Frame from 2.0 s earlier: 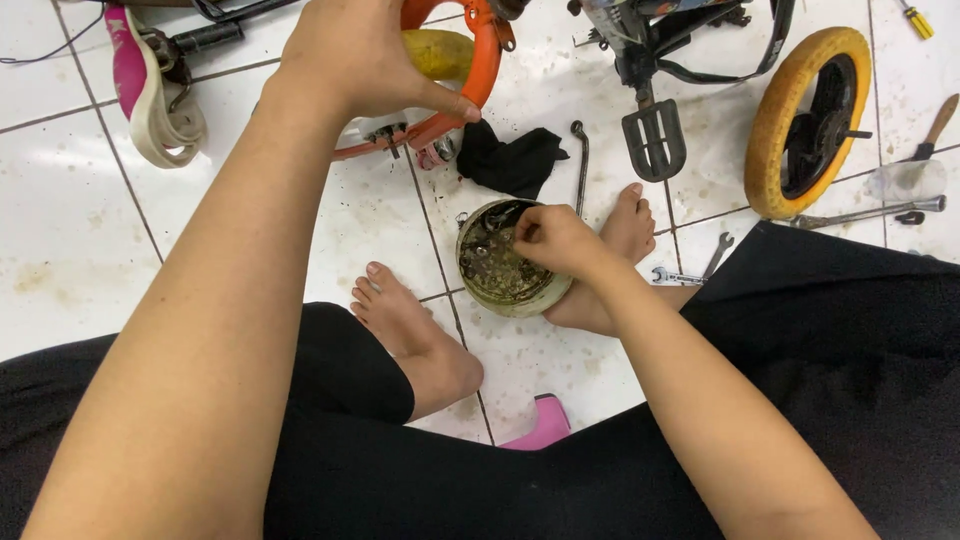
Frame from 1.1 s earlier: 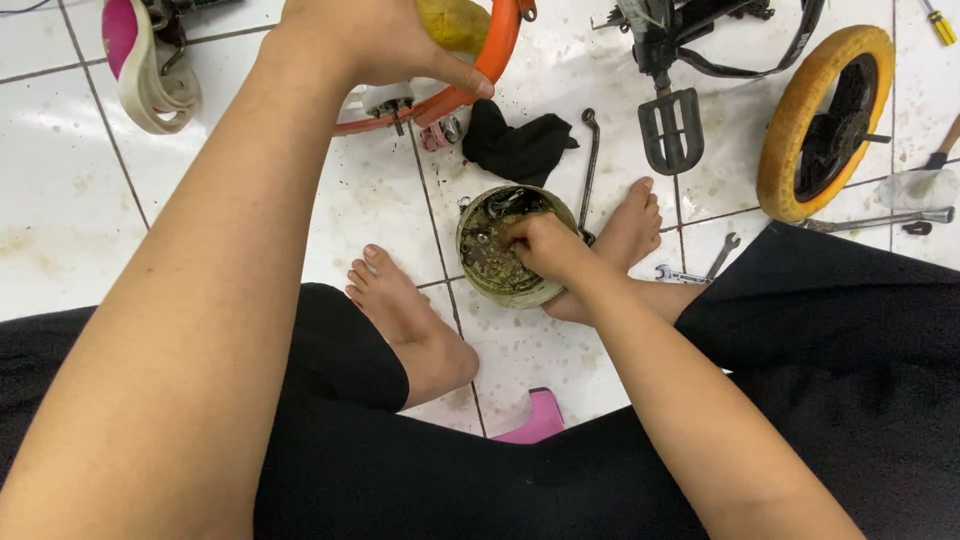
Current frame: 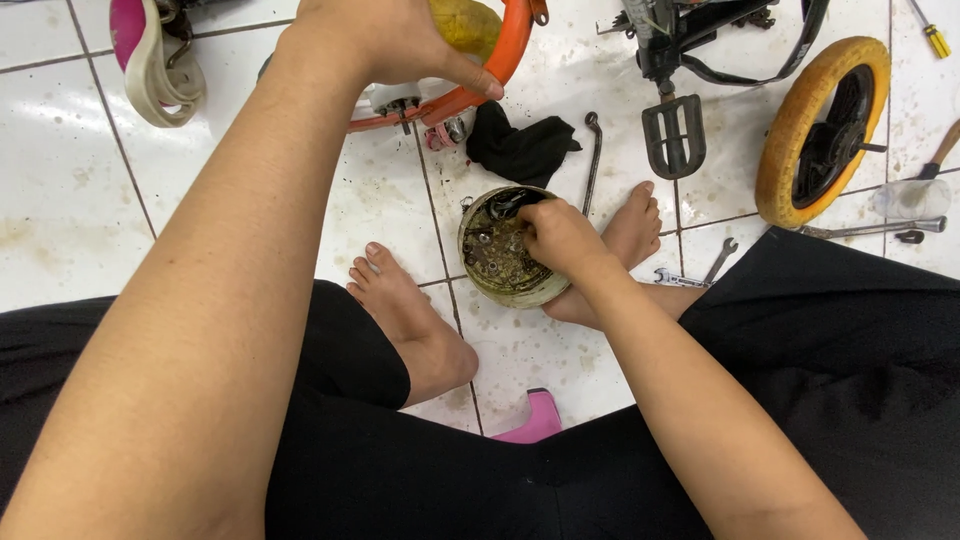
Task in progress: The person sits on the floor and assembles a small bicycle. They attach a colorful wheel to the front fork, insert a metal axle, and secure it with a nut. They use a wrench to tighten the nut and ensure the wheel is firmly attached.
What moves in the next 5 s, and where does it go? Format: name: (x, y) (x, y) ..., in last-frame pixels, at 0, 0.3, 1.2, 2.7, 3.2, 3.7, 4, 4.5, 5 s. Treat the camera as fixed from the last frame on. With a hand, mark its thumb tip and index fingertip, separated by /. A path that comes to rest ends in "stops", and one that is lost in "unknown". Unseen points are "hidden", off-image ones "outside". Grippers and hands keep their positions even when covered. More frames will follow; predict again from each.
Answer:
small metal washer: hidden hidden hidden hidden hidden hidden hidden (473, 215) (414, 155)
left hand: (496, 98)/(437, 29) (496, 100)/(427, 38) (481, 116)/outside (490, 98)/outside (491, 97)/outside (485, 105)/outside stops
right hand: (532, 236)/(521, 228) (503, 279)/(491, 252) (478, 230)/(486, 226) (532, 244)/(524, 240) (521, 241)/(512, 233) (524, 239)/(517, 232) (527, 241)/(521, 233) (480, 228)/(486, 219) (419, 166)/(426, 155)

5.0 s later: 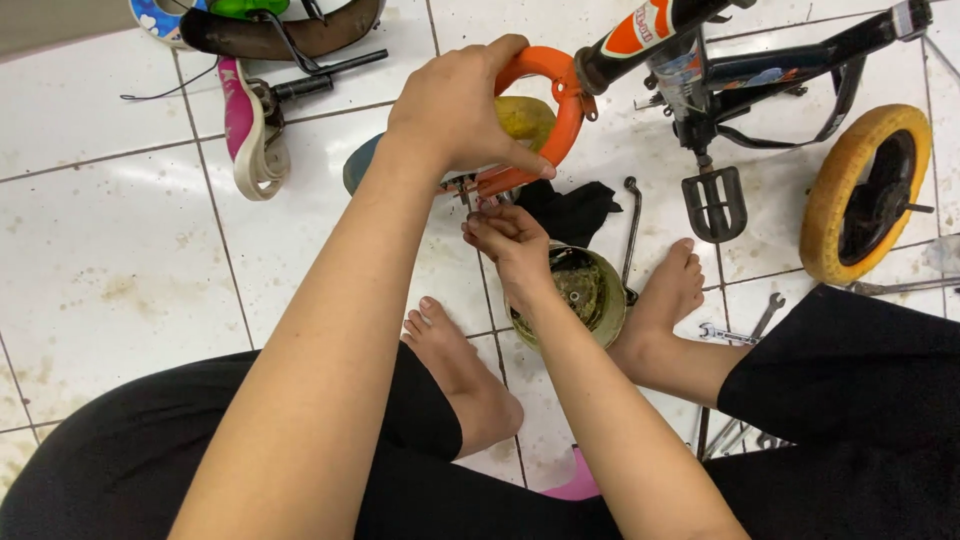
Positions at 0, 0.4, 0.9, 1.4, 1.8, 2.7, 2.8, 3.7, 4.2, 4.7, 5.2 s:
small metal washer: (473, 216) (466, 204) (469, 196) stops
right hand: (477, 226)/(483, 215) (471, 215)/(471, 205) (475, 209)/(473, 202) (467, 206)/(472, 201) (469, 202)/(473, 197) (474, 201)/(471, 196) (475, 203)/(468, 194) (473, 204)/(466, 199) (473, 202)/(463, 199) (480, 219)/(474, 225) (587, 286)/(602, 302)

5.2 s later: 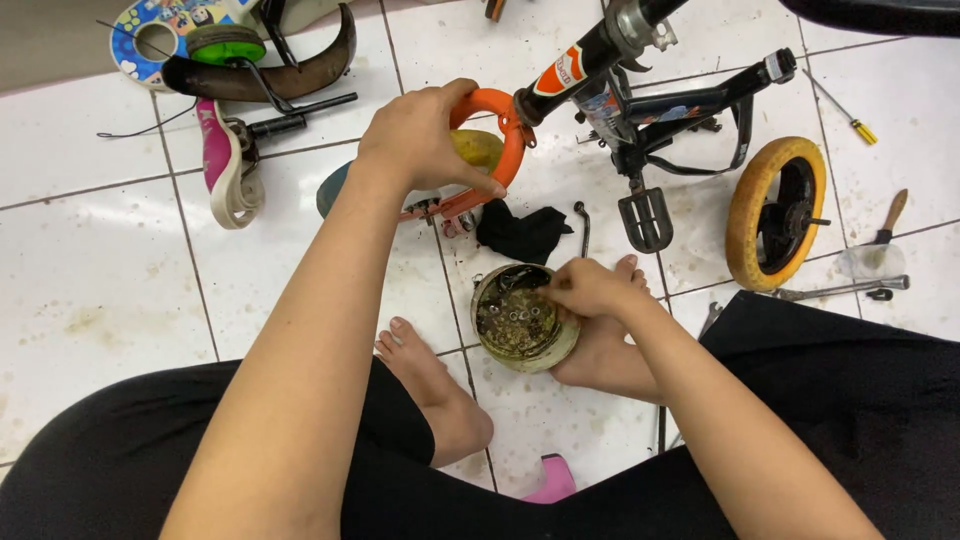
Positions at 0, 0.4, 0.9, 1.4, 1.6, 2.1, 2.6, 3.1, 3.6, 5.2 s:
small metal axle nut: hidden hidden hidden (446, 267) (441, 241) (427, 232) stops
right hand: (544, 293)/(559, 308) (542, 313)/(535, 306) (515, 326)/(511, 309) (451, 275)/(453, 264) (444, 248)/(450, 237) (431, 236)/(436, 224) stops

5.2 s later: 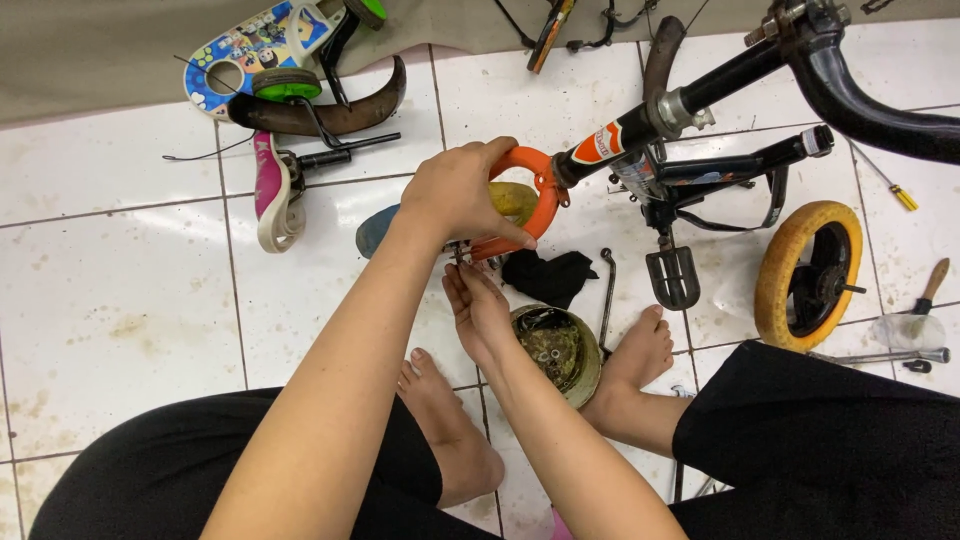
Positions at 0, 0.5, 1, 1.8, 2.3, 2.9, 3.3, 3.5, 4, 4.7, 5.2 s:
dark offset ring wrench: (607, 300) (607, 300) (607, 300) (607, 300) (607, 300) (607, 300) (607, 300) (607, 300) (614, 285) (585, 310) (517, 307)
right hand: (463, 266)/(461, 262) (471, 268)/(466, 261) (466, 266)/(460, 261) (465, 259)/(445, 270) (451, 266)/(449, 269) (485, 267)/(464, 261) (476, 289)/(464, 274) (466, 291)/(452, 280) (596, 279)/(622, 269) (582, 296)/(572, 303) (498, 298)/(498, 298)

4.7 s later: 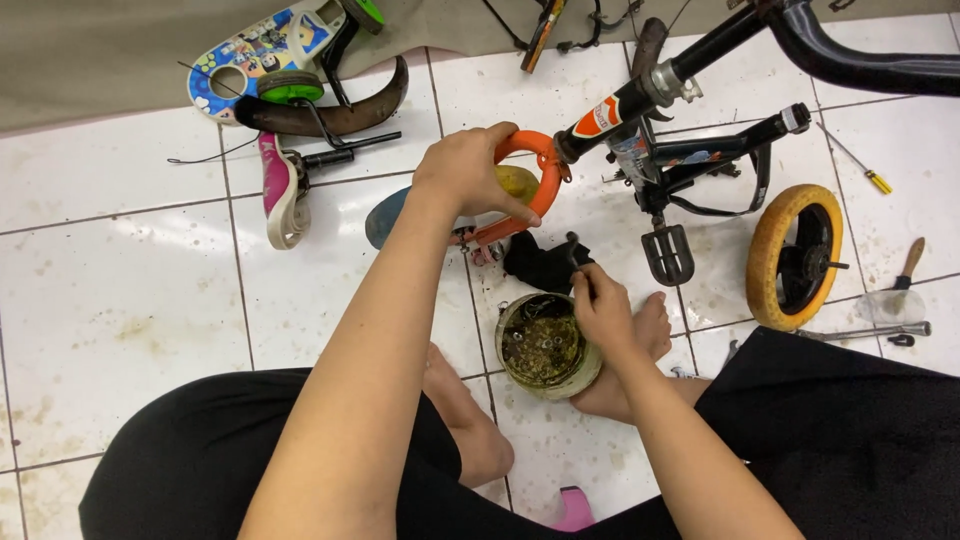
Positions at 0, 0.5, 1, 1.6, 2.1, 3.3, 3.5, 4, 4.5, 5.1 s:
dark offset ring wrench: (586, 285) (524, 279) (517, 262) (545, 267) (586, 268) (589, 261) stops
right hand: (583, 275)/(573, 283) (504, 276)/(503, 279) (498, 268)/(499, 268) (517, 265)/(515, 265) (564, 261)/(561, 250) (461, 253)/(445, 260) stops

